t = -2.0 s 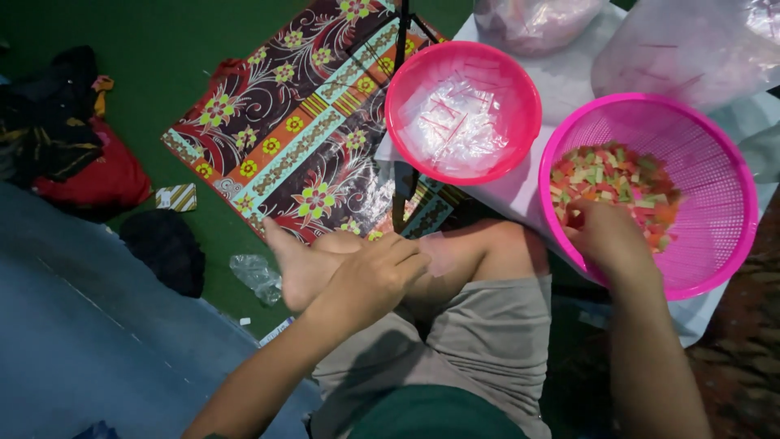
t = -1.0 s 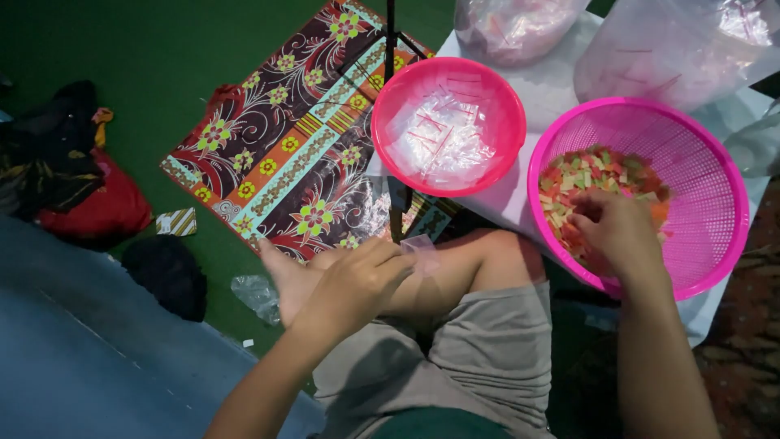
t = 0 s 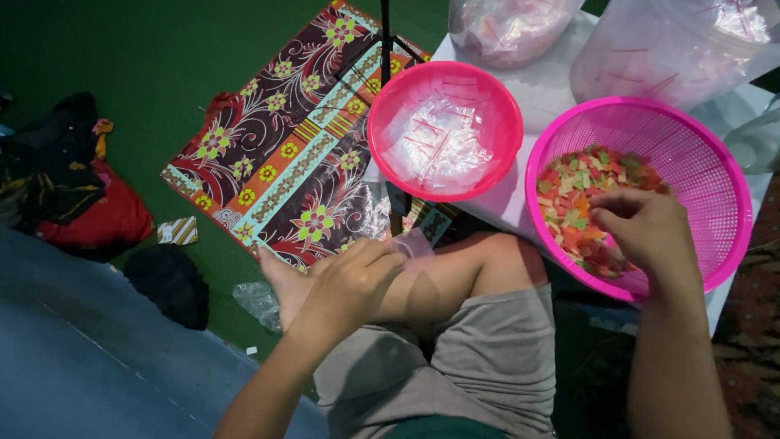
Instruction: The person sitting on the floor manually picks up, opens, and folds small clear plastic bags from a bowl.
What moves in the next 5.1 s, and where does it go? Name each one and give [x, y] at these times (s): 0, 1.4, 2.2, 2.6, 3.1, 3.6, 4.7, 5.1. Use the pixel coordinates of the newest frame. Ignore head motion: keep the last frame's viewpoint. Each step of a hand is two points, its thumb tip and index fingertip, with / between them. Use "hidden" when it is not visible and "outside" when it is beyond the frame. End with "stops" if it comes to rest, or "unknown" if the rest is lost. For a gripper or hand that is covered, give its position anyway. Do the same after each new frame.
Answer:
small clear zip bag: [413, 248] [436, 241] [437, 263] [434, 274] hidden hidden hidden hidden
red snack piece: [595, 209] [438, 248] hidden hidden hidden hidden hidden hidden
left hand: [397, 267]/[403, 261] [426, 251]/[433, 245] [439, 265]/[440, 257] [428, 269]/[431, 270] [363, 249]/[358, 232] [345, 251]/[338, 247] [331, 253]/[324, 254] [334, 253]/[326, 253]
right hand: [594, 214]/[591, 204] [438, 258]/[447, 227] [439, 264]/[443, 255] [439, 270]/[444, 267] [719, 193]/[732, 178] unknown

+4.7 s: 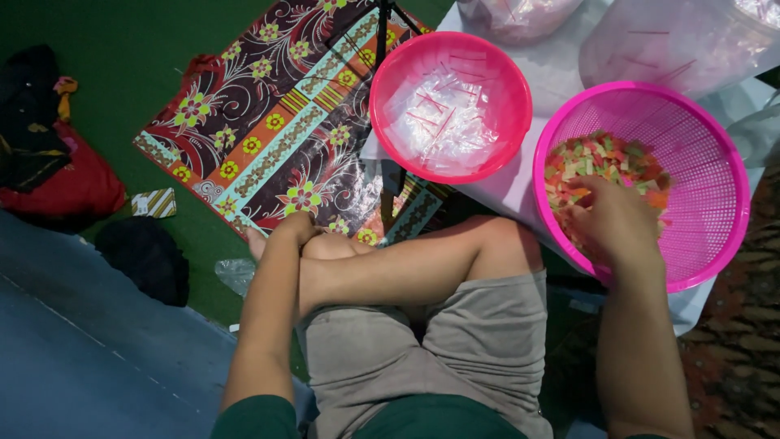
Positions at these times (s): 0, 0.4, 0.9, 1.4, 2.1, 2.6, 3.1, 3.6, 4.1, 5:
left hand: [324, 231]/[316, 232] [326, 231]/[318, 231] [325, 230]/[319, 230] [325, 230]/[319, 230] [343, 206]/[342, 207] [362, 201]/[363, 193] [361, 205]/[361, 202] [348, 197]/[348, 195] [370, 214]/[366, 209] [369, 220]/[366, 214]
right hand: [572, 207]/[573, 187] [494, 152]/[506, 132] [434, 155]/[435, 113] [455, 129]/[450, 93] [382, 210]/[377, 204] [377, 205]/[374, 199] [374, 211]/[374, 206] [382, 206]/[387, 187] [368, 206]/[373, 202] [365, 209]/[366, 208]

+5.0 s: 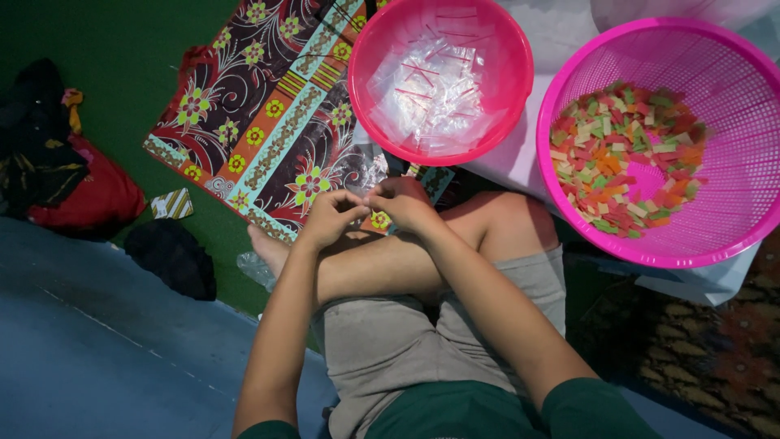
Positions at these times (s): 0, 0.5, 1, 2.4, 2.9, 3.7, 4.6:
right hand: [364, 200]/[366, 198] [368, 200]/[370, 202] [374, 200]/[372, 194] [379, 197]/[375, 192] [385, 200]/[380, 193] [593, 172]/[588, 155] [616, 181]/[611, 170]

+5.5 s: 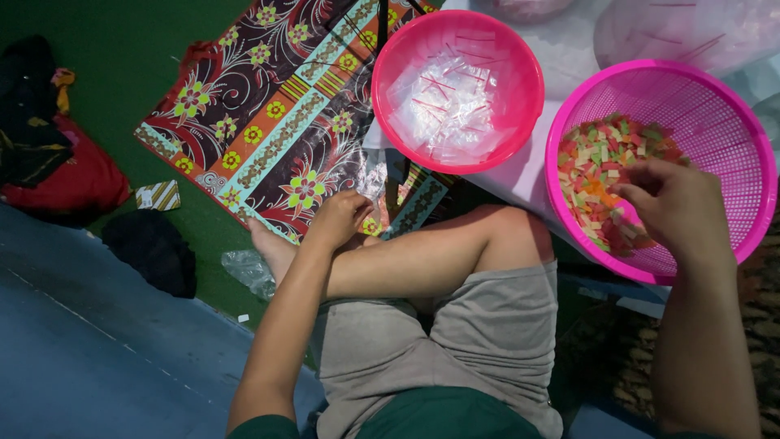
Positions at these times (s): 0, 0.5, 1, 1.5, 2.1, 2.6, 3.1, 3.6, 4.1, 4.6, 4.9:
small clear zip bag: [373, 206] [373, 206] [373, 206] [377, 207] [422, 216] [430, 221] [423, 221] [390, 205] [392, 215] [393, 221] [394, 214]
red snack piece: [617, 187] [619, 180] [617, 179] [646, 174] [460, 210] [433, 220] hidden hidden hidden hidden hidden
left hand: [370, 208]/[368, 210] [371, 207]/[368, 211] [370, 207]/[367, 210] [371, 207]/[373, 200] [416, 226]/[408, 214] [425, 228]/[422, 217] [427, 222]/[421, 219] [388, 211]/[385, 195] [390, 212]/[389, 206] [393, 218]/[392, 216] [390, 212]/[388, 209]
right hand: [616, 188]/[624, 175] [625, 183]/[624, 177] [625, 182]/[624, 178] [655, 172]/[661, 164] [467, 214]/[477, 195] [431, 219]/[433, 204] [434, 228]/[431, 212] [401, 211]/[399, 204] [399, 211]/[399, 204] [396, 222]/[396, 214] [401, 215]/[401, 208]

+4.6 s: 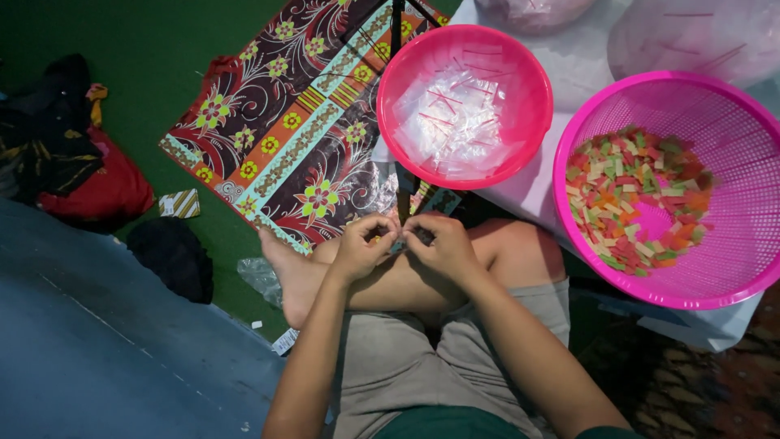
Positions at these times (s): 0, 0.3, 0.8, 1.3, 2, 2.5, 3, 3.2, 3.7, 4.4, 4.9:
left hand: [400, 232]/[399, 230] [397, 227]/[395, 223] [400, 230]/[399, 220] [397, 230]/[397, 227] [394, 228]/[394, 225] [396, 230]/[393, 226] [400, 233]/[399, 225] [399, 231]/[399, 226] [394, 222]/[388, 209] [404, 235]/[400, 225] [404, 235]/[400, 225]
right hand: [403, 236]/[403, 229] [408, 229]/[408, 223] [408, 228]/[405, 223] [404, 233]/[403, 225] [406, 230]/[407, 225] [408, 228]/[408, 219] [406, 231]/[404, 225] [404, 232]/[403, 226] [409, 223]/[411, 218] stops

